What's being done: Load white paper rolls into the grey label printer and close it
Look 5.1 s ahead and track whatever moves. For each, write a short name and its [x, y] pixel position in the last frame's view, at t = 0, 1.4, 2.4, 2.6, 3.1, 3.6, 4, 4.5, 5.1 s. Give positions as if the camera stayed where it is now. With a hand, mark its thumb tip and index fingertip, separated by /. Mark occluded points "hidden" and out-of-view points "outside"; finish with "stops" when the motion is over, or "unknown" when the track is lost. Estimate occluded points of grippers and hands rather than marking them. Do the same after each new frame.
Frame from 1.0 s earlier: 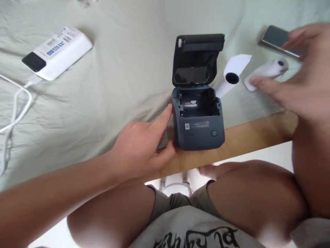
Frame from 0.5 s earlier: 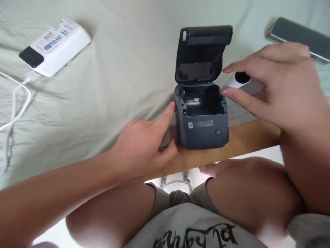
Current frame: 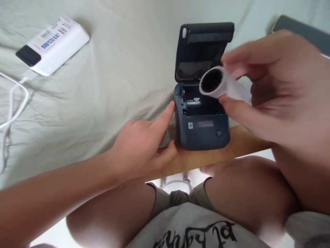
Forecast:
left hand: [166, 138]/[172, 101] [167, 142]/[195, 131] [166, 138]/[174, 103] [164, 138]/[179, 103] [175, 147]/[179, 100] [186, 150]/[183, 100] [183, 147]/[181, 105] [185, 149]/[178, 103] [185, 147]/[176, 100]

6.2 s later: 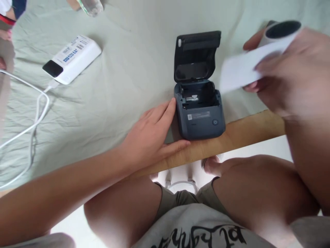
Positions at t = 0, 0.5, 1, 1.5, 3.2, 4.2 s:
white paper roll with wide black core: [273, 47] [234, 80] stops
white paper roll with narrow core: [267, 64] [267, 64] [267, 64] [269, 64] [262, 67] [242, 73]
right hand: [243, 47]/[233, 54] [220, 93]/[226, 76] [254, 76]/[264, 42] [250, 77]/[269, 46] [241, 86]/[259, 57] [220, 94]/[216, 87]

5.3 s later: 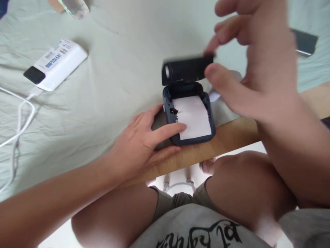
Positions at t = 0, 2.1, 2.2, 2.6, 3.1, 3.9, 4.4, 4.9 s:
left hand: [175, 143]/[183, 126] [176, 145]/[181, 111] [175, 144]/[179, 110] [179, 146]/[167, 100] [177, 146]/[167, 105] [176, 143]/[165, 103] stops

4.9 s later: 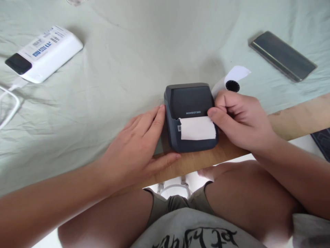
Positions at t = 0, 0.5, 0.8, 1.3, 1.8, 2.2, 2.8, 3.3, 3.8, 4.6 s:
white paper roll with wide black core: [226, 87] [226, 87] [226, 87] [226, 87] [226, 87] [226, 87] [226, 87] [226, 87] [225, 92] [230, 94]
white paper roll with narrow core: hidden hidden hidden hidden [192, 109] [190, 107] [289, 48] [258, 69] hidden hidden
right hand: [194, 110]/[225, 119] [196, 110]/[225, 119] [193, 109]/[225, 118] [194, 117]/[221, 112] [205, 84]/[228, 85] [197, 105]/[192, 103] [242, 61]/[273, 61] [234, 84]/[257, 55] [216, 101]/[217, 82] [221, 98]/[217, 83]

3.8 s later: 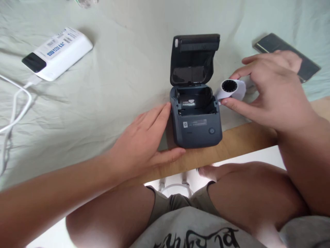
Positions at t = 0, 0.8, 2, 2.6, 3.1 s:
white paper roll with wide black core: [229, 90] [234, 91] [246, 69] [194, 102] [197, 110]
left hand: [181, 146]/[173, 107] [179, 145]/[169, 106] [178, 144]/[168, 104] [178, 147]/[173, 105] [179, 145]/[191, 123]
right hand: [219, 99]/[220, 82] [224, 97]/[221, 83] [244, 82]/[242, 78] [200, 96]/[203, 96] [206, 126]/[206, 125]

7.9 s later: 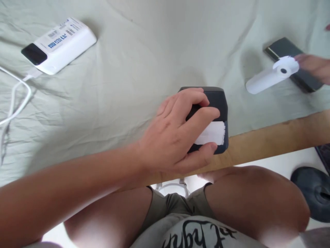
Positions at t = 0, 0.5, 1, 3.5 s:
left hand: [206, 140]/[216, 119] [205, 142]/[218, 121] [202, 115]/[191, 96] [190, 156]/[177, 104]

